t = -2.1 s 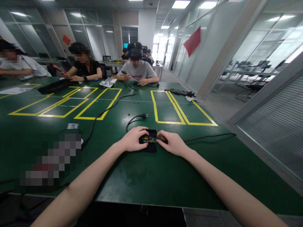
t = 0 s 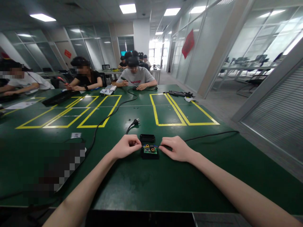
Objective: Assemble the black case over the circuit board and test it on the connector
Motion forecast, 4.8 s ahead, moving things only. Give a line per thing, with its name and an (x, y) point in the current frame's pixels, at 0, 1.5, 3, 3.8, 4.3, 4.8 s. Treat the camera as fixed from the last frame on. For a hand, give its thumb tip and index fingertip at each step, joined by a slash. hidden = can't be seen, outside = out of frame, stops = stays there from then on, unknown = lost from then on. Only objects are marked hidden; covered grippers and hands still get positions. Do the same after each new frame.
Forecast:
left hand: (143, 146)/(139, 150) (121, 133)/(107, 125) (156, 155)/(152, 137) (141, 143)/(145, 133) (140, 141)/(143, 130) (142, 144)/(144, 139)
right hand: (159, 147)/(162, 150) (156, 156)/(162, 152) (157, 143)/(160, 148) (157, 142)/(152, 136) stops

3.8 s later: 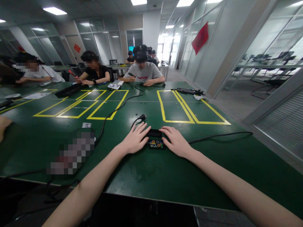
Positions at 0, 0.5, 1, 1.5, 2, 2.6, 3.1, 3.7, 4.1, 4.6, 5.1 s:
black case top half: (154, 133) (155, 134) (156, 135) (155, 138) (156, 142) (158, 141) (161, 144) (160, 145) (162, 143) (159, 141) (159, 142)
left hand: (147, 137)/(151, 128) (146, 135)/(149, 125) (148, 138)/(150, 133) (148, 135)/(149, 138) (151, 141)/(151, 139) (156, 141)/(153, 143) (161, 145)/(153, 145) (162, 157)/(157, 144) (153, 150)/(155, 144) (160, 147)/(155, 143) (159, 147)/(157, 143)
right hand: (163, 138)/(158, 131) (162, 139)/(157, 131) (163, 138)/(158, 131) (164, 140)/(159, 139) (161, 145)/(159, 141) (160, 144)/(157, 143) (157, 152)/(159, 147) (160, 141)/(162, 148) (156, 150)/(158, 142) (159, 145)/(159, 142) (159, 148)/(158, 142)

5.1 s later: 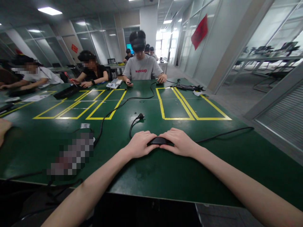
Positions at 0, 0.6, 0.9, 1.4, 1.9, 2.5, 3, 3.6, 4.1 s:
circuit board with power cables: hidden hidden hidden hidden hidden hidden (210, 115) (204, 115) (203, 115)
black case top half: (159, 141) (162, 142) (171, 119) (218, 107) (213, 117) (214, 116) (217, 115) hidden hidden
black case bottom half: (159, 145) (162, 146) (171, 122) (216, 111) (212, 119) (212, 119) (211, 118) (205, 119) (204, 119)
left hand: (159, 146)/(157, 141) (160, 148)/(159, 141) (156, 140)/(160, 130) (153, 140)/(155, 141) stops
right hand: (159, 146)/(158, 140) (162, 149)/(164, 143) (172, 124)/(177, 123) (214, 110)/(218, 109) (209, 115)/(213, 116) (208, 115)/(218, 112) (206, 117)/(212, 116) (203, 118)/(206, 119) (204, 119)/(205, 117)

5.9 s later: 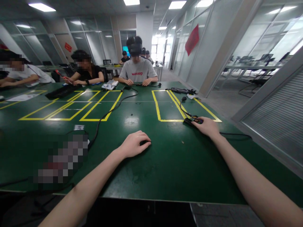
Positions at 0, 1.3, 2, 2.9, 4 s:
circuit board with power cables: (196, 120) (157, 141) (153, 137) (154, 134) (155, 141)
black case bottom half: (189, 123) (155, 143) stops
left hand: (150, 143)/(151, 144) (150, 142)/(152, 139) (147, 136)/(147, 137) (146, 133)/(147, 134) (148, 141)/(148, 143)
right hand: (188, 122)/(192, 121) (157, 146)/(153, 139) (155, 141)/(152, 134) (164, 133)/(163, 134) (162, 137)/(168, 143)

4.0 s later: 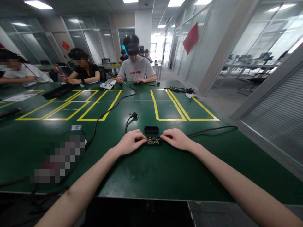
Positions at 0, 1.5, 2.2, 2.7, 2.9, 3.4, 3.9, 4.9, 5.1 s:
black case top half: (151, 130) (152, 131) (152, 131) (152, 131) (152, 132) (151, 136) (151, 136) (153, 139) (153, 139)
left hand: (146, 140)/(146, 142) (143, 136)/(148, 131) (144, 136)/(147, 128) (144, 137)/(147, 129) (144, 137)/(146, 129) (143, 140)/(149, 134) (146, 142)/(148, 133) (151, 144)/(148, 141) (152, 144)/(152, 138)
right hand: (160, 136)/(166, 142) (159, 131)/(157, 129) (159, 131)/(157, 128) (159, 131)/(158, 128) (158, 133)/(158, 130) (158, 137)/(159, 136) (158, 140)/(158, 136) (155, 143)/(158, 141) (155, 144)/(157, 141)

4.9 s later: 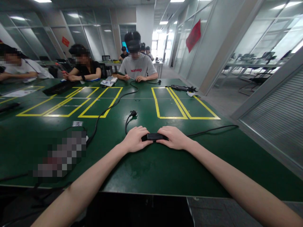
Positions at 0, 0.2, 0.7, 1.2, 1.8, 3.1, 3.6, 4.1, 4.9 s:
black case top half: (154, 136) (155, 136) (151, 134) (154, 136) (157, 136) (166, 120) (212, 105) (209, 109) (206, 115)
black case bottom half: (154, 140) (155, 140) (152, 138) (154, 140) (158, 141) (165, 123) (210, 109) (206, 112) (201, 117)
left hand: (152, 142)/(149, 139) (153, 141)/(153, 136) (150, 130)/(151, 136) (152, 137)/(153, 136) (155, 143)/(157, 131) (150, 137)/(155, 127) (150, 140)/(153, 136) stops
right hand: (156, 141)/(159, 139) (156, 141)/(158, 138) (157, 139)/(150, 134) (155, 137)/(158, 141) (157, 129)/(160, 139) (168, 123)/(171, 122) (207, 106)/(213, 109) unknown

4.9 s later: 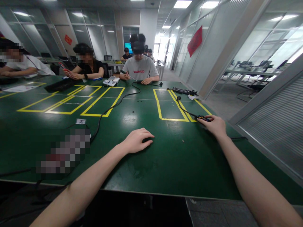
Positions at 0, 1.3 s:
right hand: (197, 119)/(203, 119) (195, 122)/(202, 127)

